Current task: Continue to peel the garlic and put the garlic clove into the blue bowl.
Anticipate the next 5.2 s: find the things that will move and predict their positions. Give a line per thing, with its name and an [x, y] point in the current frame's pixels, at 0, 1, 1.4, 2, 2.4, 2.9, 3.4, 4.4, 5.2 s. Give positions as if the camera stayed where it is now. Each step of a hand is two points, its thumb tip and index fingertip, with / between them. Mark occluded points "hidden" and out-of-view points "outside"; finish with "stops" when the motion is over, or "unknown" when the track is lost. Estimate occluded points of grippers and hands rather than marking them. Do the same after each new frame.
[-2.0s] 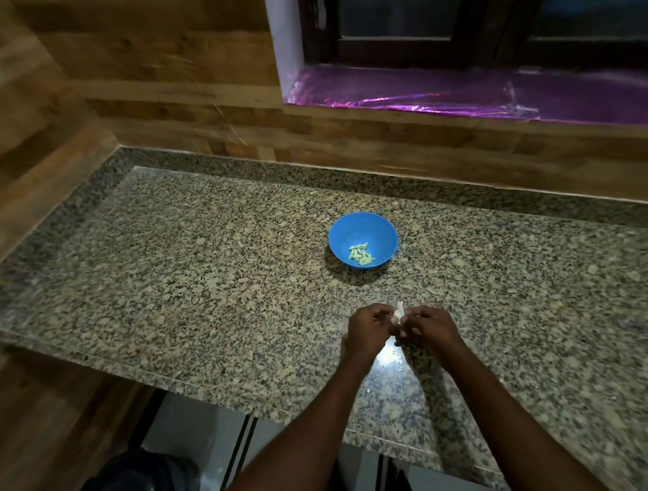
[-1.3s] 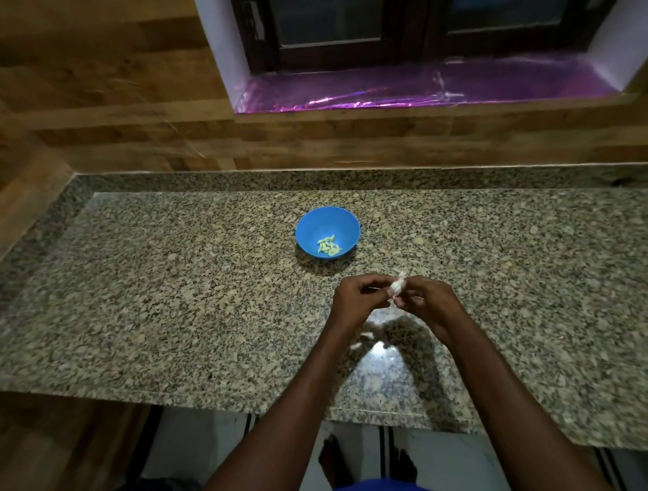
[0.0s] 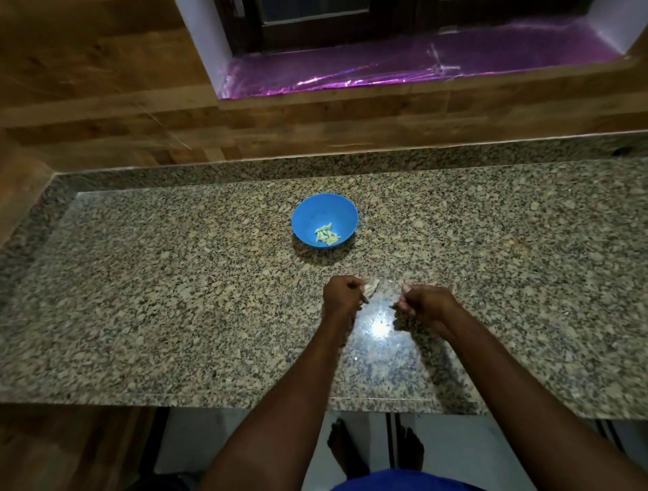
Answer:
garlic clove: [405, 289] hidden hidden hidden hidden hidden [403, 310] [401, 290] [407, 310]
left hand: [360, 287]/[363, 288] [381, 335]/[370, 304] [377, 338]/[370, 304] [377, 339]/[370, 302] [377, 339]/[369, 301] [375, 338]/[370, 301] [386, 317]/[385, 311] [394, 293]/[393, 293] [391, 312]/[383, 313]
right hand: [402, 292]/[405, 297] [396, 299]/[401, 303] [389, 300]/[398, 305] [387, 299]/[392, 301] [407, 306]/[406, 308] [405, 325]/[405, 318] [408, 307]/[408, 311] [408, 292]/[410, 305] [405, 292]/[405, 310]

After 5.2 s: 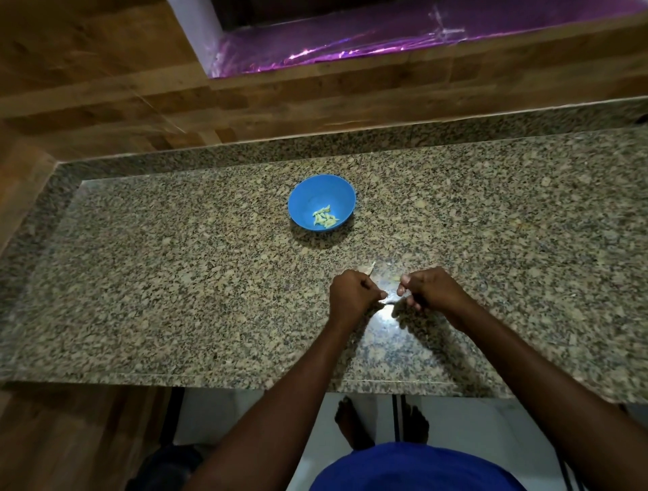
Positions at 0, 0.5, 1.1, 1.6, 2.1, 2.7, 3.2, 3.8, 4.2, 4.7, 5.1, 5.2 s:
garlic clove: [403, 294] [393, 286] [402, 290] [395, 288] [393, 283] [403, 275] [400, 276] [400, 275] [400, 271] [405, 275] stops
left hand: [387, 295]/[379, 296] [380, 284]/[385, 281] [391, 290]/[394, 286] [388, 288]/[389, 284] [387, 283]/[386, 285] [399, 272]/[400, 269] [393, 287]/[389, 286] [395, 280]/[396, 281] [395, 273]/[395, 273] [398, 277]/[399, 277] stops
right hand: [401, 275]/[400, 293] [402, 284]/[399, 301] [410, 299]/[406, 294] [403, 294]/[405, 297] [402, 284]/[404, 287] [409, 282]/[412, 279] [409, 279]/[412, 279] [406, 278]/[416, 276] [406, 273]/[411, 275] [410, 284]/[409, 280] [415, 275]/[421, 277] [417, 278]/[414, 277]

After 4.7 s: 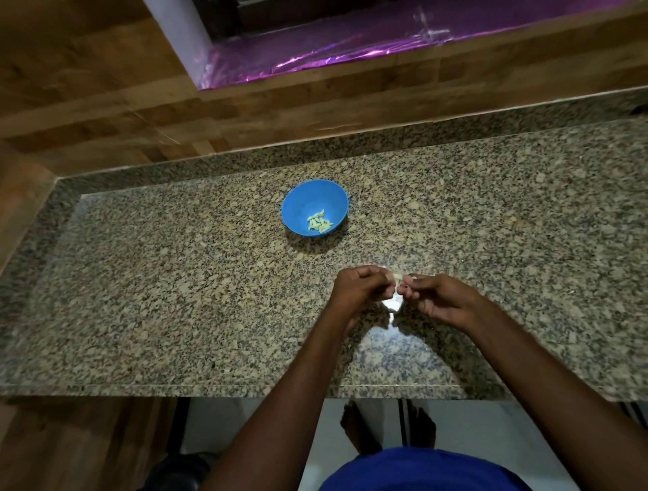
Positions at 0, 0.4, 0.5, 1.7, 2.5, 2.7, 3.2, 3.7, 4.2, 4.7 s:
garlic skin scraps: hidden hidden hidden [425, 286] [441, 288] [431, 293] [423, 303] [428, 303] [370, 344] outside
left hand: [391, 280]/[392, 280] [391, 280]/[393, 282] [392, 282]/[395, 281] [393, 271]/[400, 264] [388, 316]/[376, 302] [404, 325]/[391, 303] [387, 306]/[392, 308] [379, 341]/[387, 336] [345, 353]/[344, 346] outside
right hand: [403, 286]/[401, 283] [408, 277]/[414, 280] [410, 281]/[407, 279] [433, 298]/[423, 290] [449, 298]/[440, 296] [437, 302]/[429, 302] [434, 312]/[427, 313] [429, 306]/[430, 305] [375, 346]/[375, 343] outside/[164, 487]

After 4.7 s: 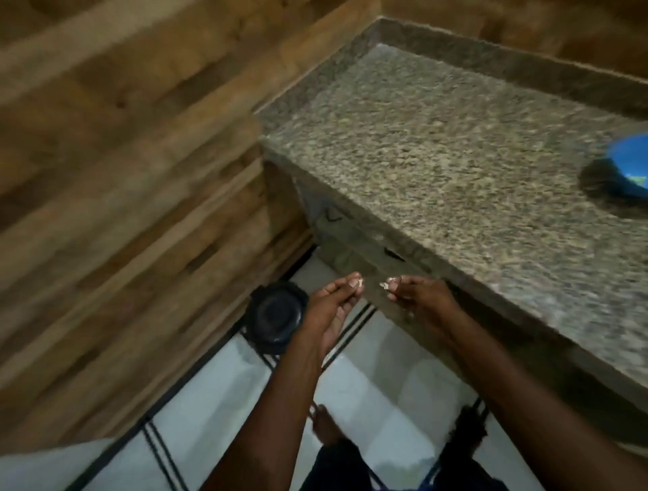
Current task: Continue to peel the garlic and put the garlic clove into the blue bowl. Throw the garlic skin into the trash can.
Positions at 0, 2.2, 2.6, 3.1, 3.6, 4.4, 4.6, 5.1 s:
left hand: [356, 288]/[357, 281] [263, 312]/[265, 313] [238, 288]/[244, 285] [379, 248]/[390, 249] outside [633, 277]/[613, 235] [624, 274]/[615, 232] [626, 271]/[618, 229]

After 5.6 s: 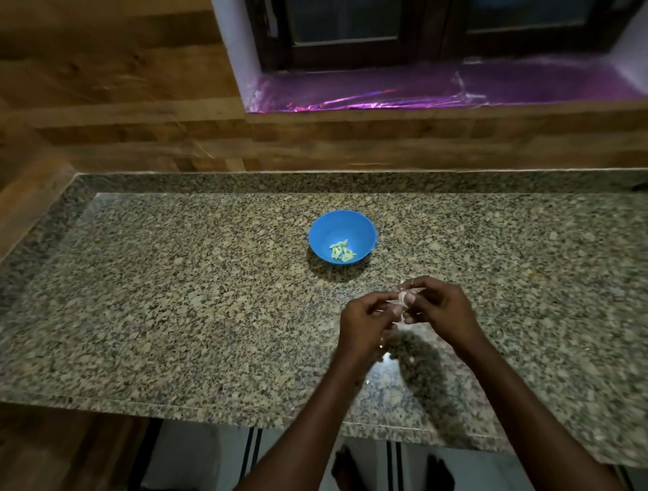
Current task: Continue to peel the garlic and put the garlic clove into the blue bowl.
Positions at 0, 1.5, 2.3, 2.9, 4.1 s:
partial garlic bulb with stem: [403, 300] [452, 288] [407, 302] [397, 300] [397, 300]
garlic clove: hidden hidden [442, 311] [435, 328] [450, 336]
left hand: [397, 307]/[398, 298] [454, 295]/[453, 287] [405, 307]/[405, 302] [403, 330]/[407, 325] [412, 326]/[413, 332]
right hand: [407, 295]/[404, 292] [457, 298]/[448, 293] [445, 319]/[443, 312] [436, 327]/[434, 327] [454, 336]/[455, 339]

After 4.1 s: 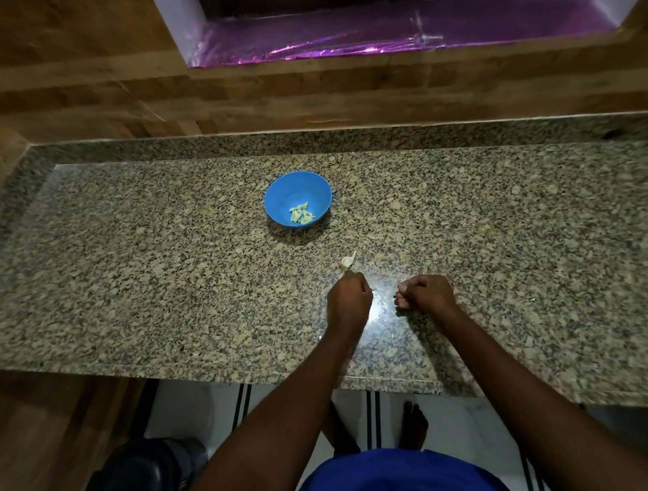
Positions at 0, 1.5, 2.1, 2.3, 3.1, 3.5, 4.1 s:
garlic clove: [399, 293] [392, 290] [394, 273] [391, 274] [388, 296] [392, 289] [391, 299]
left hand: [362, 284]/[364, 290] [389, 293]/[387, 293] [389, 273]/[387, 273] [383, 277]/[381, 281] [377, 291]/[387, 290] [387, 286]/[384, 288] [378, 294]/[383, 295]
right hand: [403, 292]/[403, 295] [402, 289]/[399, 291] [400, 275]/[400, 285] [394, 273]/[399, 280] [396, 293]/[400, 302] [398, 290]/[401, 297] [399, 295]/[400, 302]

